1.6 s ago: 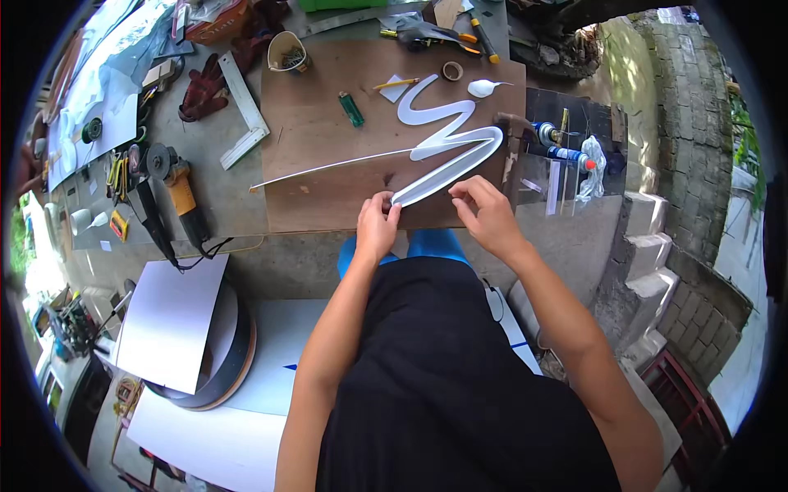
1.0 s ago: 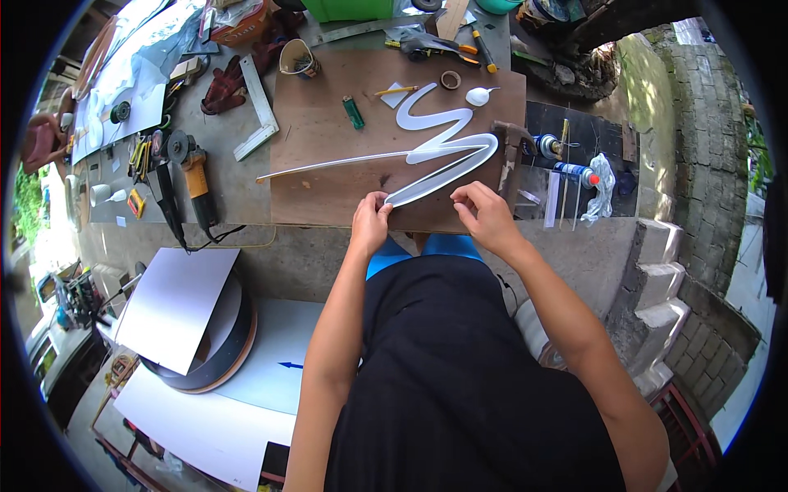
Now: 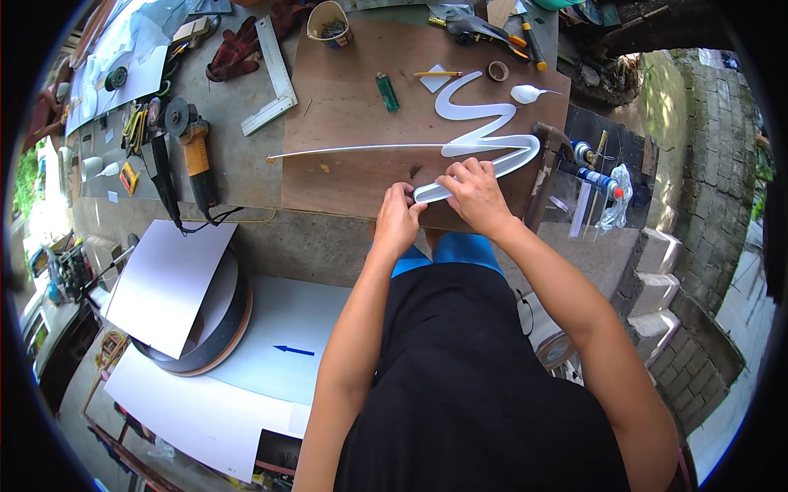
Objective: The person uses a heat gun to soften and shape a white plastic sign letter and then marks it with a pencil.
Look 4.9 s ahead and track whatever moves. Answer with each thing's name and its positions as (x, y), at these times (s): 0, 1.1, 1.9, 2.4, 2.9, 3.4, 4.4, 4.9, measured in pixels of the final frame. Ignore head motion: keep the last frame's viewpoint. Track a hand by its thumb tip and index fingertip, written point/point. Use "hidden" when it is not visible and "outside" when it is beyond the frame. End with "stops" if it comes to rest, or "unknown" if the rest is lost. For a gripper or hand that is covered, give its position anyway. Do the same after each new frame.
black hair straightener: (162, 177) (162, 177) (162, 177) (162, 177) (162, 177) (162, 177) (152, 197) (191, 271)
left hand: (419, 204)/(410, 190) (422, 207)/(414, 190) (422, 205)/(411, 193) (430, 206)/(415, 196) (429, 204)/(420, 190) (372, 214)/(367, 207) (189, 216)/(191, 225) (247, 283)/(243, 280)
right hand: (450, 197)/(442, 183) (451, 199)/(441, 183) (438, 188)/(436, 187) (438, 188)/(436, 187) (442, 187)/(435, 183) (477, 213)/(472, 211) (371, 268)/(375, 257) (414, 286)/(408, 270)

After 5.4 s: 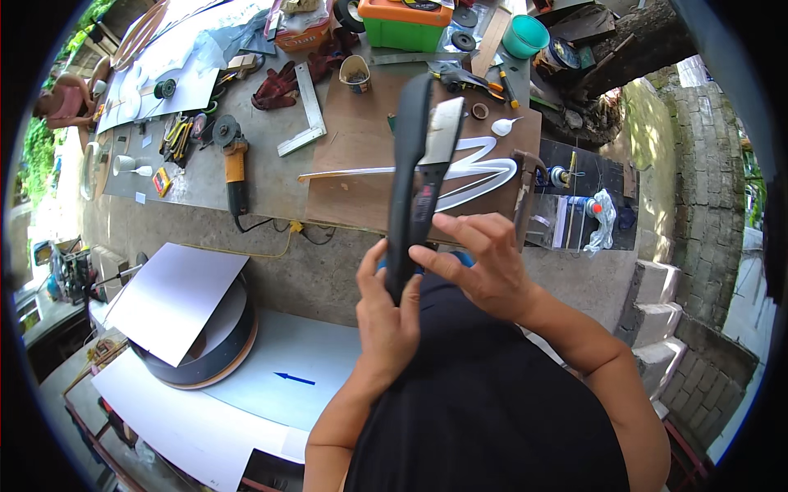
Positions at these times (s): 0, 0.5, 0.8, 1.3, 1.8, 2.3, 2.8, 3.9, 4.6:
black hair straightener: (416, 187) (480, 218) (471, 208) (445, 206) (433, 198) (427, 193) (426, 197) (428, 201) (429, 203)
left hand: (415, 276)/(378, 239) (528, 293)/(527, 242) (526, 266)/(522, 225) (451, 270)/(443, 231) (417, 238)/(410, 236) (418, 236)/(410, 236) (425, 224)/(418, 230) stops
right hand: (446, 262)/(416, 251) (494, 248)/(492, 212) (476, 233)/(470, 193) (457, 235)/(450, 200) (448, 229)/(442, 195) (439, 229)/(435, 197) (443, 231)/(434, 197) (442, 225)/(437, 193) (442, 223)/(437, 194)

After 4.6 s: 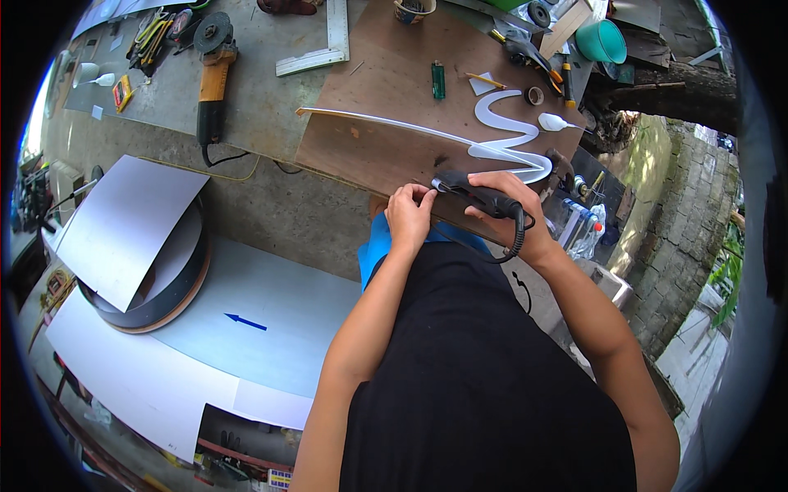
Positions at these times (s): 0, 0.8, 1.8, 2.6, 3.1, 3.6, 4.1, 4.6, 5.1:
left hand: (433, 192)/(425, 195) (412, 197)/(403, 196) (405, 195)/(398, 194) stops

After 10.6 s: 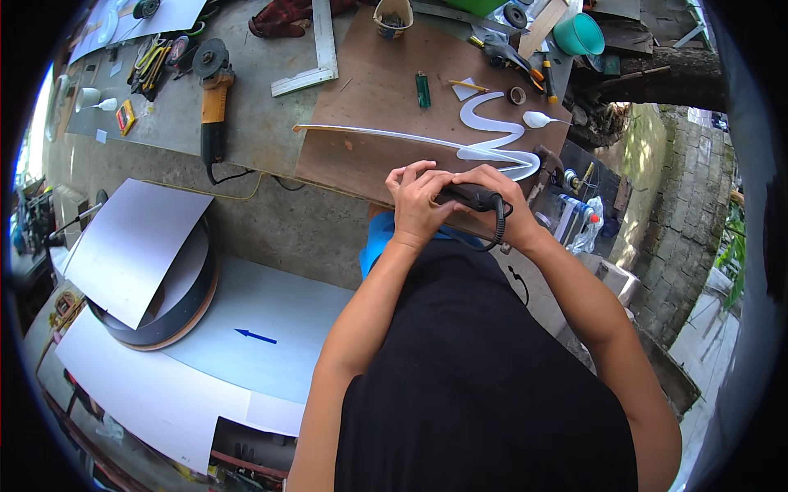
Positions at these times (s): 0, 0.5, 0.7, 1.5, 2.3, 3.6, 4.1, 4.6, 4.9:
left hand: (459, 204)/(453, 179) (453, 204)/(446, 177) (441, 205)/(429, 177) unknown

